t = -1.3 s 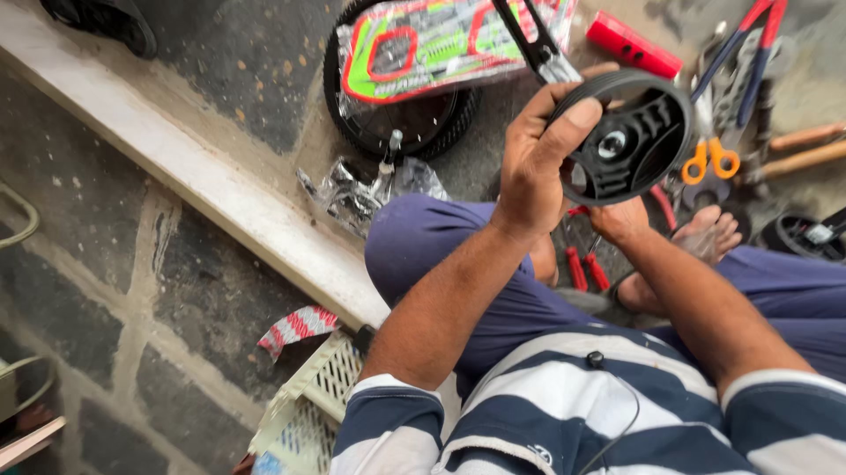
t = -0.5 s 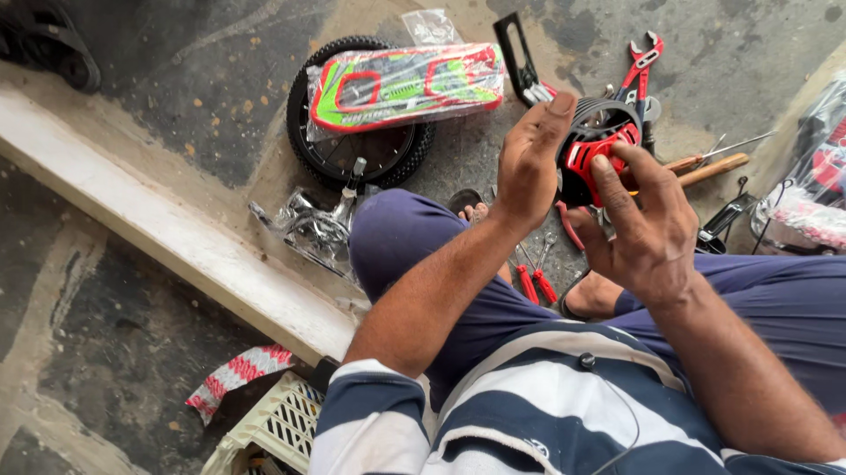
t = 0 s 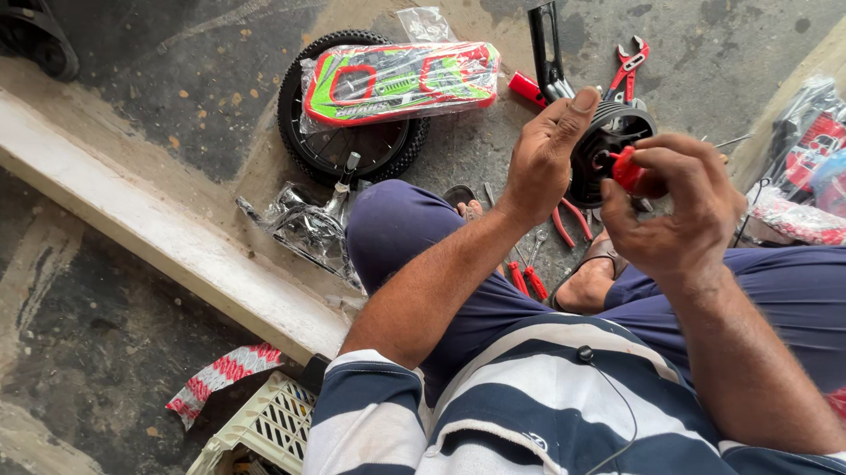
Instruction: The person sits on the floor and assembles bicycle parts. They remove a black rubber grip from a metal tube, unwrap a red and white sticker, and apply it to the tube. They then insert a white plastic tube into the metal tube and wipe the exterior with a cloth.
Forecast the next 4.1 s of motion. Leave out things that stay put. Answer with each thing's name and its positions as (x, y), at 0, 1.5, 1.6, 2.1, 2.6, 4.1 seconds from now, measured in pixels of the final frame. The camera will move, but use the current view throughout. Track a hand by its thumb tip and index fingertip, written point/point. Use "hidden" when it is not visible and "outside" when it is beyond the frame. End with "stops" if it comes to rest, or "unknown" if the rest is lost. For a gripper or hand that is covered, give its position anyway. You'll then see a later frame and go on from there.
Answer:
black training wheel with bracket: (608, 145) (628, 147) (626, 157) (613, 139) (616, 133) (591, 172)
red plastic hub cap: (632, 169) (628, 163) (624, 172) (614, 144) (616, 133) (586, 169)
left hand: (583, 96)/(595, 132) (632, 179)/(623, 124) (635, 189)/(627, 132) (617, 147)/(599, 114) (623, 155)/(600, 106) (588, 142)/(594, 126)
right hand: (606, 174)/(636, 154) (661, 173)/(666, 127) (661, 173)/(668, 133) (609, 192)/(651, 112) (610, 182)/(647, 108) (597, 170)/(608, 149)

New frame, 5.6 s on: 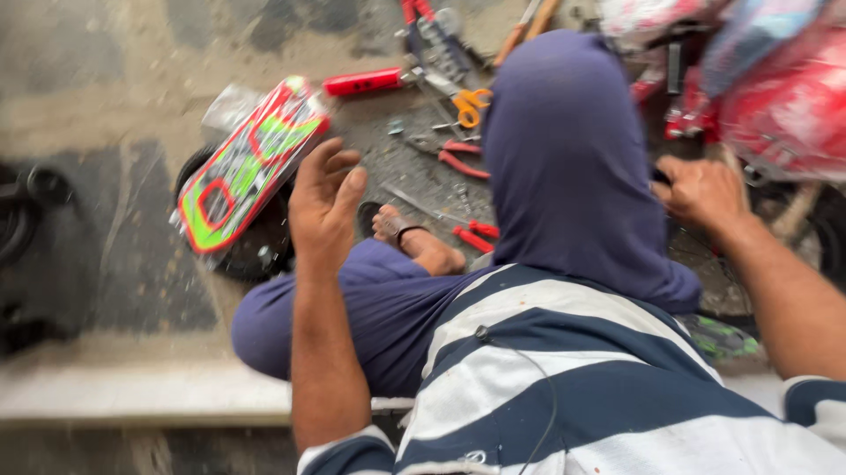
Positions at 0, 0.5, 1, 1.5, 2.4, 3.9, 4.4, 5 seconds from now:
plastic-wrapped metal handlebar: (255, 368) (255, 368) (255, 368) (255, 368) (200, 383) (373, 125) (369, 120) (387, 142)
left hand: (361, 174)/(342, 144) (217, 249)/(224, 221) (235, 319)/(240, 308) (355, 279)/(343, 279) (254, 343)/(255, 337) (394, 216)/(387, 227) (389, 206)/(400, 194) (396, 218)/(404, 206)
right hand: (644, 184)/(659, 165) (578, 129)/(587, 108) (564, 120)/(571, 94) (541, 99)/(545, 66) (493, 95)/(486, 56) (418, 115)/(430, 108) (420, 118)/(424, 116) (422, 115)/(421, 110)

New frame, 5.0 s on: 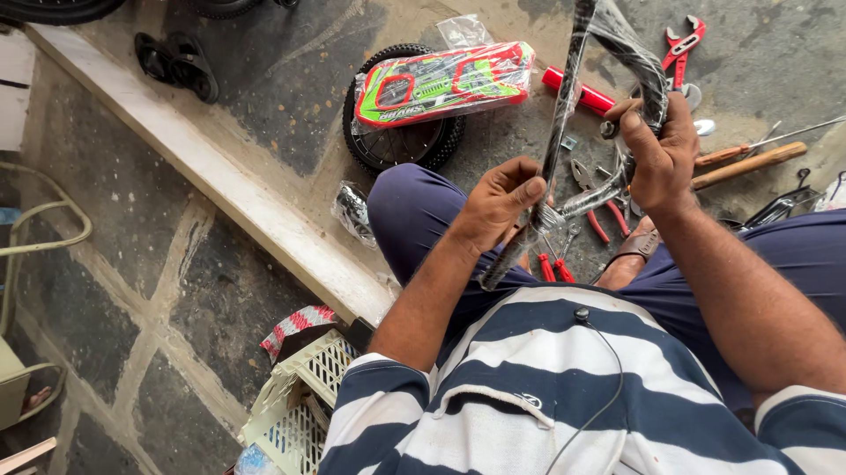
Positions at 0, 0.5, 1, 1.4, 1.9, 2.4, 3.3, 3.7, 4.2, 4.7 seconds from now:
plastic-wrapped metal handlebar: (601, 112) (581, 116) (540, 120) (533, 143) (526, 132) (547, 133) (532, 158) stops
red handlebar pad cover: (582, 94) (582, 94) (582, 94) (582, 94) (582, 94) (590, 24) (568, 73) (550, 82) (559, 135) (557, 141)
left hand: (538, 179)/(549, 175) (538, 118)/(549, 103) (507, 85)/(529, 107) (482, 108)/(504, 134) (516, 132)/(536, 156) (523, 133)/(533, 137) (528, 167)/(539, 188) (517, 122)/(516, 112) (534, 125)/(538, 110) (522, 123)/(523, 104)
right hand: (629, 114)/(628, 110) (612, 127)/(611, 121) (549, 204)/(562, 152) (602, 130)/(617, 119) (595, 140)/(588, 122) (619, 81)/(634, 69) (590, 118)/(605, 109) (577, 132)/(590, 119) (556, 150)/(559, 121) (557, 160)/(561, 128)

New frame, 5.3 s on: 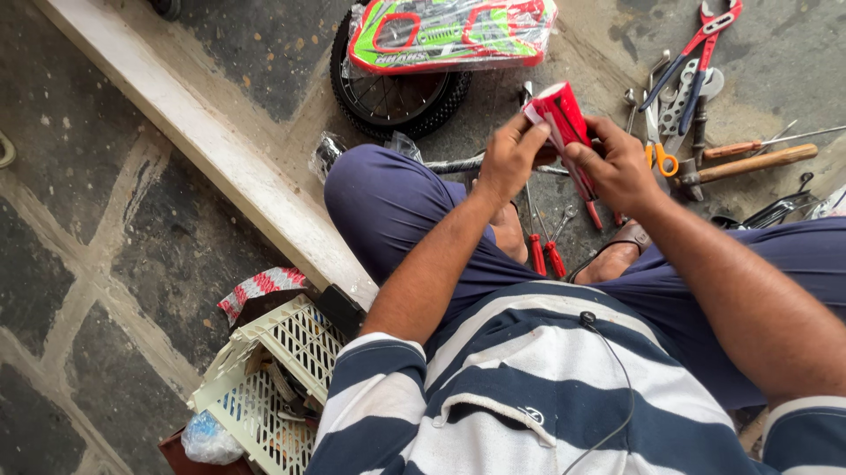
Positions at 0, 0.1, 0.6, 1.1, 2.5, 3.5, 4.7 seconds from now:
plastic-wrapped metal handlebar: (463, 164) (463, 164) (463, 164) (463, 164) (463, 164) (463, 164) (545, 150)
red handlebar pad cover: (566, 132) (563, 125) (573, 129) (582, 125) (576, 128) (585, 124) (577, 264)
white foam tube: hidden hidden hidden hidden hidden (596, 111) (649, 106)
left hand: (539, 123)/(551, 120) (541, 126)/(553, 123) (551, 134)/(558, 135) (561, 136)/(568, 139) (567, 145)/(559, 154) (568, 134)/(571, 136) (572, 196)/(567, 181)
right hand: (569, 148)/(573, 122) (563, 157)/(577, 127) (560, 159)/(585, 123) (574, 141)/(586, 128) (573, 154)/(594, 114) (593, 146)/(589, 135) (628, 113)/(645, 104)

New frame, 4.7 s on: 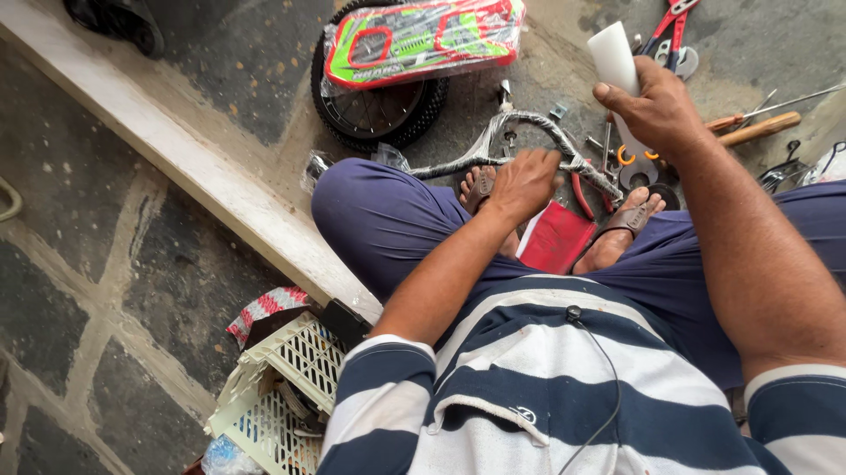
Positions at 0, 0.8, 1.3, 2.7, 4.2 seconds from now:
plastic-wrapped metal handlebar: (522, 139) (605, 148) (579, 189) stops
white foam tube: (619, 82) (680, 204) (600, 204) (581, 225) (561, 215)
left hand: (558, 180)/(552, 166) (597, 188)/(590, 173) (526, 198)/(527, 176) (535, 241)/(539, 214) (518, 204)/(539, 179)
right hand: (599, 91)/(616, 80) (712, 232)/(701, 167) (591, 233)/(605, 184) (590, 249)/(598, 206) (586, 237)/(573, 214)

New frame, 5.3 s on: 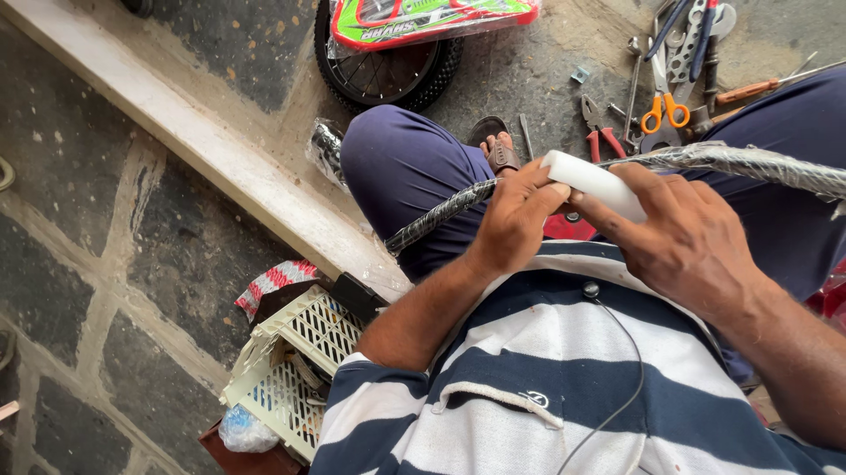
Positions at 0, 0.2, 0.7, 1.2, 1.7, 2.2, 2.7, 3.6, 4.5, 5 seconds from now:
white foam tube: (598, 187) (600, 181) (592, 217) (574, 217) (599, 222) (607, 200) (595, 181) (610, 169) (609, 172) (611, 159)
left hand: (566, 181)/(588, 186) (566, 178)/(584, 184) (530, 188)/(559, 199) (520, 229)/(531, 205) (543, 244)/(540, 216) (553, 225)/(533, 201) (537, 201)/(520, 171) (583, 211)/(566, 144) (573, 204)/(563, 162) (570, 190)/(549, 152)
right hand: (621, 230)/(576, 197) (615, 221)/(592, 189) (623, 267)/(639, 239) (627, 242)/(645, 201) (646, 248)/(668, 196) (654, 222)/(680, 185) (645, 174)/(676, 155) (624, 186)/(660, 140) (637, 196)/(671, 136) (641, 183)/(687, 136)

